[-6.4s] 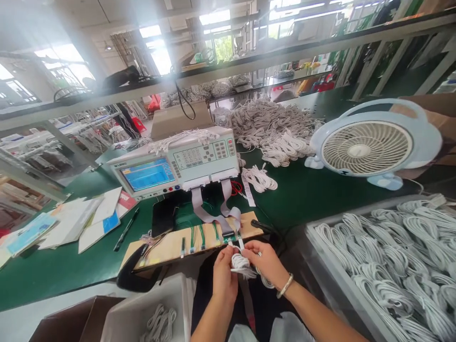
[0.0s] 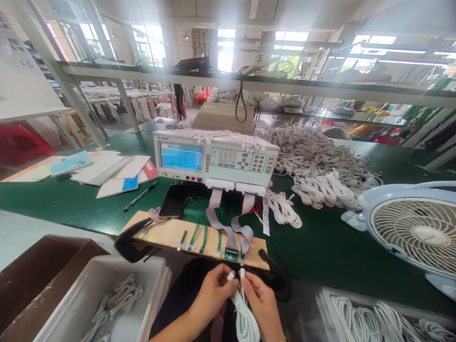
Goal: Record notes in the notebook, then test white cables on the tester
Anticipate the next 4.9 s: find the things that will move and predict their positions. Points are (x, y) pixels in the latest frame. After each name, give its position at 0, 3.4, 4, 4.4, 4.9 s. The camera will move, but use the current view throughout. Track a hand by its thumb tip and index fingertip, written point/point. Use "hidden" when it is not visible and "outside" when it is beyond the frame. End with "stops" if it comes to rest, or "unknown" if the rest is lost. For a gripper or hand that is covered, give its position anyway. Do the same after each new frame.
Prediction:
coiled white cable: hidden hidden hidden outside (220, 305)
right hand: (242, 278)/(237, 270) outside outside/(416, 328) outside (247, 274)/(242, 268)

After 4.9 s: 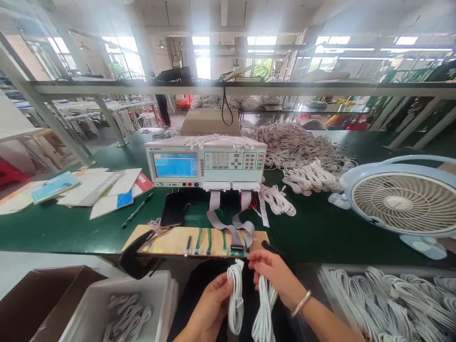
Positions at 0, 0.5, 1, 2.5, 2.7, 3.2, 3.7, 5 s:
coiled white cable: (235, 298) (241, 307) (262, 314) (245, 295) (247, 282) (243, 274) hidden hidden
coiled white cable: (264, 312) (264, 335) hidden (266, 300) (262, 286) hidden hidden (239, 295)
left hand: (236, 279)/(241, 274) (233, 270)/(252, 282) (255, 284)/(249, 282) (240, 256)/(239, 264) (238, 251)/(242, 262) (235, 245)/(245, 260) (223, 282)/(230, 279) (248, 291)/(243, 276)
right hand: (255, 265)/(250, 260) (248, 284)/(246, 270) (254, 275)/(250, 278) (257, 266)/(253, 265) (252, 264)/(250, 266) unknown

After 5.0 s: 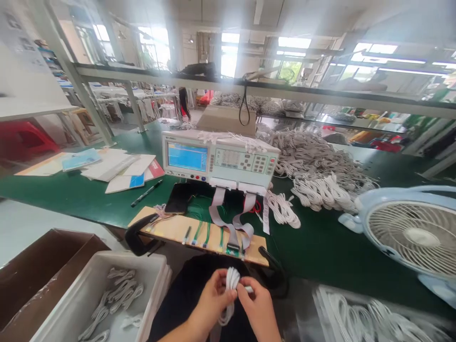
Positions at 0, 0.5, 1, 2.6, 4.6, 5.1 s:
coiled white cable: (229, 294) (237, 275) (232, 304) (239, 298) hidden hidden
left hand: (239, 293)/(236, 277) (237, 284)/(232, 266) (238, 281)/(235, 285) (236, 258)/(230, 269) unknown

